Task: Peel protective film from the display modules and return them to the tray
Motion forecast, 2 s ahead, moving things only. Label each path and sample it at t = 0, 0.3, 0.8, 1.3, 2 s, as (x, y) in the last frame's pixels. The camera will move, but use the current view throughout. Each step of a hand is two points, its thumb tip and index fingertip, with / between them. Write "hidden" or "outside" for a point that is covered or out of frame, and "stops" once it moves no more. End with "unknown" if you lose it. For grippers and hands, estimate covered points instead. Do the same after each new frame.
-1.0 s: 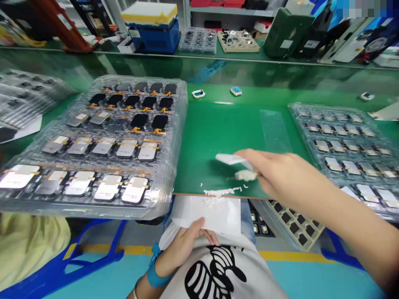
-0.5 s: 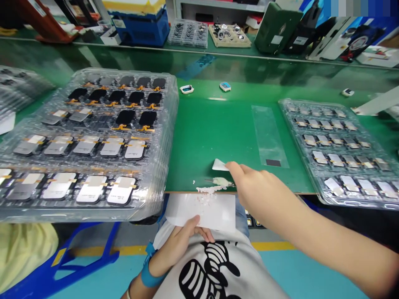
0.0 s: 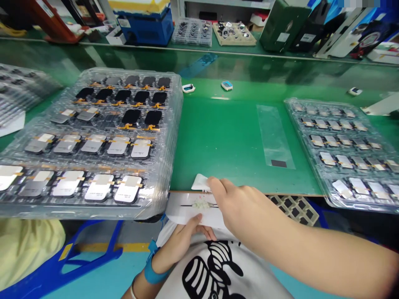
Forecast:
small folded white paper: (201, 183) (200, 187) (201, 176) (210, 197) (214, 205)
clump of peeled film scraps: (201, 204) (202, 208) (207, 198) (224, 229) (224, 229)
right hand: (230, 201)/(213, 189) (232, 207)/(214, 196) (228, 182)/(216, 181) (237, 203)/(216, 190) (247, 203)/(222, 193)

